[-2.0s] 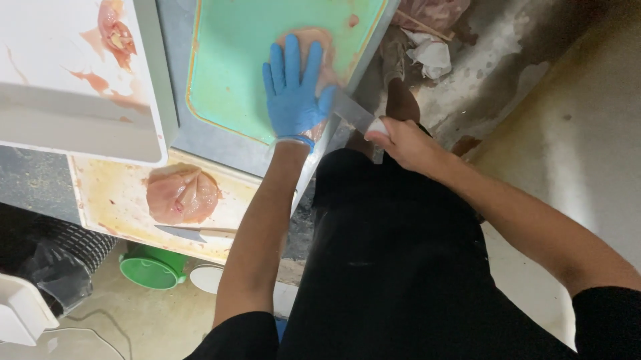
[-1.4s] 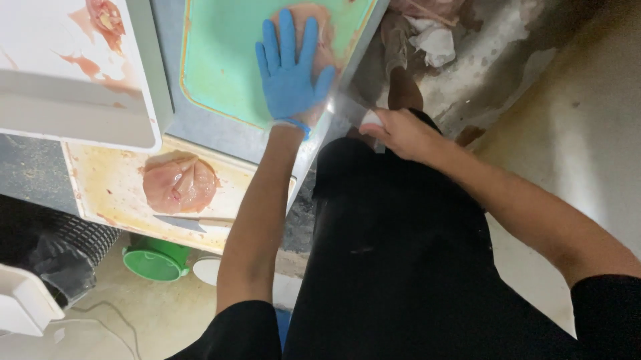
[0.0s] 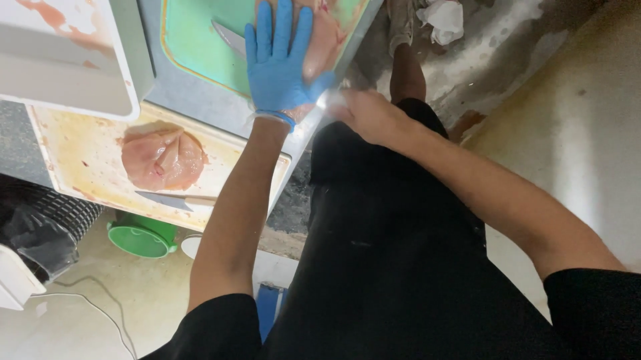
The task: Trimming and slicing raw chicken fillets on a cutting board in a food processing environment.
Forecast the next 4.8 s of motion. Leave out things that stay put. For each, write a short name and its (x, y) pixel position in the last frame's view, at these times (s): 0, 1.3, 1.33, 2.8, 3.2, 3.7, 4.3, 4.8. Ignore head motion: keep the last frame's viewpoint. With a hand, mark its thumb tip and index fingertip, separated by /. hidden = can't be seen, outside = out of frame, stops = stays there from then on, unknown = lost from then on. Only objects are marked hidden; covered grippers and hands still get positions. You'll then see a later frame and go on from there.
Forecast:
large white-handled knife: (295, 80) (325, 81) (317, 80) (368, 25) (354, 33) (342, 48) (339, 77) (342, 86)
thin chicken slice: hidden (203, 51) (204, 53) (156, 160) stops
left hand: (334, 64)/(308, 11) (152, 42)/(157, 27) (152, 49)/(158, 36) (335, 29)/outside (338, 27)/outside (341, 31)/outside (353, 45)/outside (324, 73)/(309, 31)
right hand: (333, 110)/(335, 109) (359, 117)/(373, 121) (354, 116)/(367, 119) (392, 68)/(401, 82) (381, 75)/(397, 83) (364, 78)/(382, 84) (355, 99)/(371, 91) (361, 107)/(384, 103)

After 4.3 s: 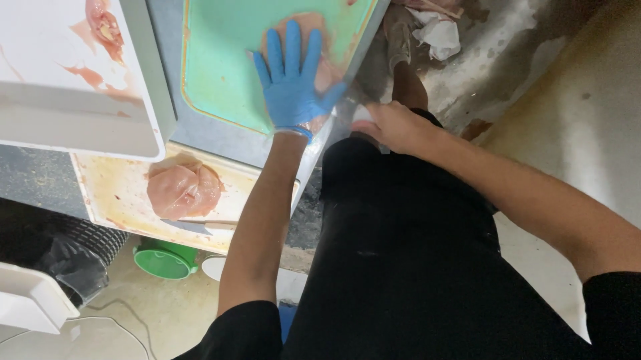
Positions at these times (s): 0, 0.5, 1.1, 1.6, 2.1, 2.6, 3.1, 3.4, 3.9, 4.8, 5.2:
large white-handled knife: (335, 108) (339, 116) (328, 119) (323, 128) (331, 173) (355, 189) (284, 131) (293, 154) (372, 53) (382, 46) (346, 92)
broad flat chicken fillet: (303, 68) (303, 68) (303, 68) (303, 68) (303, 68) (303, 68) (303, 68) (303, 68) (307, 71) (290, 54) (298, 69)
thin chicken slice: hidden hidden hidden hidden (290, 75) (250, 74) (193, 144) (121, 225) (179, 187) stops
left hand: (346, 79)/(316, 33) (322, 105)/(305, 70) (323, 105)/(306, 68) (338, 105)/(304, 67) (314, 89)/(279, 64) (235, 82)/(227, 79) (153, 164)/(161, 150) (84, 265)/(70, 258) (307, 77)/(289, 27) (275, 98)/(270, 91) (292, 84)/(271, 52)
right hand: (352, 127)/(367, 118) (358, 134)/(380, 127) (347, 141)/(368, 132) (342, 154)/(357, 151) (364, 190)/(380, 181) (387, 194)/(401, 179) (318, 153)/(335, 146) (329, 171)/(349, 165) (401, 104)/(419, 109) (409, 98)/(424, 106) (381, 127)/(403, 132)

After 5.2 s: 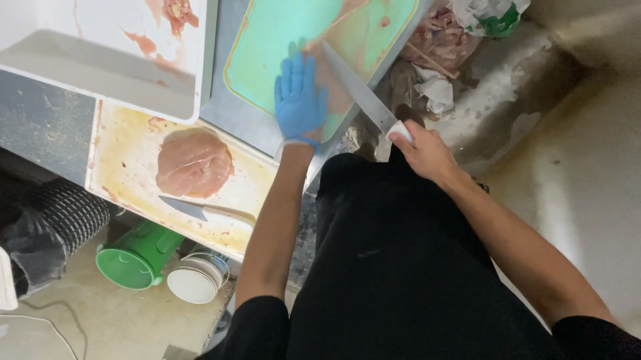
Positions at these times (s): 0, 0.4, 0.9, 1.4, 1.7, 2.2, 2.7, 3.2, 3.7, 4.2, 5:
large white-handled knife: (368, 100) (345, 86) (345, 99) (341, 107) (343, 119) (335, 131) (331, 136) (319, 126) (310, 102) (359, 128) (423, 27)
broad flat chicken fillet: (339, 65) (339, 65) (339, 65) (339, 65) (339, 65) (339, 65) (339, 65) (339, 65) (339, 65) (339, 65) (352, 63)
small chicken slice: hidden hidden hidden hidden hidden hidden hidden (284, 102) (286, 107) (176, 168) (196, 171)
left hand: (321, 88)/(310, 58) (333, 77)/(310, 49) (335, 83)/(310, 52) (334, 83)/(308, 55) (333, 87)/(308, 57) (333, 86)/(306, 56) (323, 108)/(300, 78) (268, 100)/(274, 93) (272, 89)/(273, 96) (156, 157)/(152, 162) (343, 64)/(330, 61)
right hand: (393, 134)/(410, 143) (361, 123)/(373, 127) (355, 132)/(367, 145) (347, 129)/(360, 144) (358, 147)/(366, 154) (343, 154)/(355, 158) (339, 163)/(352, 161) (343, 171)/(354, 167) (327, 145)/(334, 133) (395, 153)/(405, 148) (479, 53)/(486, 41)

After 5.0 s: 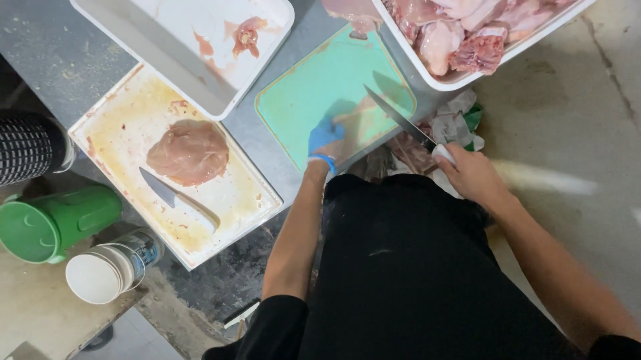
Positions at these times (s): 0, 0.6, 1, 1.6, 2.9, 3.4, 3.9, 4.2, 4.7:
large white-handled knife: (409, 127) (364, 135) (386, 149) (393, 155) (405, 155) (411, 149) (394, 143) (368, 134) (343, 125)
broad flat chicken fillet: (353, 128) (331, 142) (317, 148) (178, 150) (184, 153) stops
plump chicken breast: (353, 10) (353, 10) (353, 10) (353, 10) hidden (347, 30) (316, 96) stops
left hand: (345, 126)/(336, 120) (312, 130)/(305, 129) (293, 134)/(290, 134) (228, 129)/(191, 126) unknown
right hand: (438, 160)/(445, 155) (396, 151)/(405, 146) (416, 167)/(424, 162) (419, 177)/(427, 177) (421, 184)/(430, 189) (429, 180)/(434, 183) (421, 172)/(430, 170) (404, 155)/(415, 151) (373, 141)/(384, 134)

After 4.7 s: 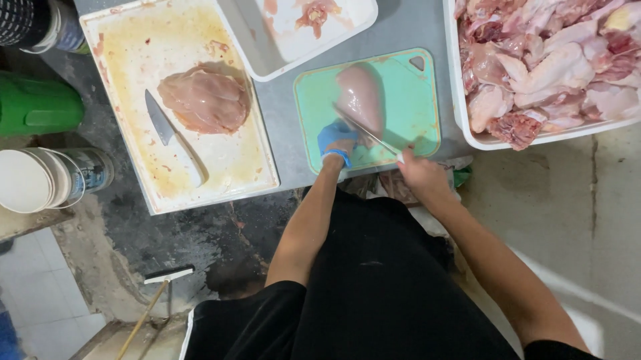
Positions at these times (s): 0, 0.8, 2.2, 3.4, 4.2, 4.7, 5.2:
large white-handled knife: (375, 137) (411, 173) (411, 175) (416, 165) (386, 108) (403, 163) (402, 163)
plump chicken breast: (361, 100) (363, 101) (364, 112) (361, 111) (345, 111) (364, 108) (367, 109)
left hand: (358, 134)/(353, 131) (296, 110)/(292, 111) (346, 113)/(338, 87) (366, 127)/(363, 113) (346, 107)/(338, 96) (360, 105)/(359, 105) (363, 107)/(361, 107)
right hand: (397, 163)/(408, 160) (433, 203)/(444, 202) (419, 208)/(427, 209) (426, 196)/(429, 191) (399, 138)/(397, 136) (422, 191)/(422, 190) (420, 189)/(418, 190)

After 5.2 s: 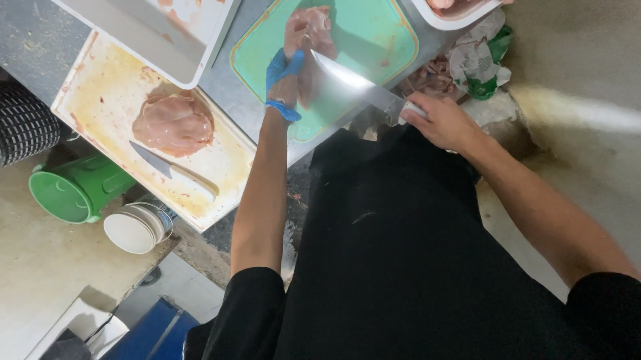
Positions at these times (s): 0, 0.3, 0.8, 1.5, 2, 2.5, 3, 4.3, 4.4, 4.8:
large white-handled knife: (373, 92) (367, 104) (374, 104) (384, 109) (343, 137) (307, 175) (329, 139) (380, 74) (371, 67) (315, 28)
left hand: (301, 52)/(303, 52) (297, 47)/(301, 46) (283, 53)/(281, 48) (282, 66)/(283, 68) (235, 229)/(226, 225) (338, 258)/(337, 249) (217, 292)/(241, 233) (307, 38)/(287, 35) (304, 39)/(285, 33) (307, 43)/(298, 39)
right hand: (404, 112)/(407, 112) (403, 119)/(405, 118) (412, 123)/(419, 125) (420, 128)/(423, 128) (375, 144)/(375, 130) (333, 169)/(334, 151) (362, 141)/(365, 125) (407, 99)/(410, 93) (398, 91)/(400, 88) (342, 59)/(350, 59)

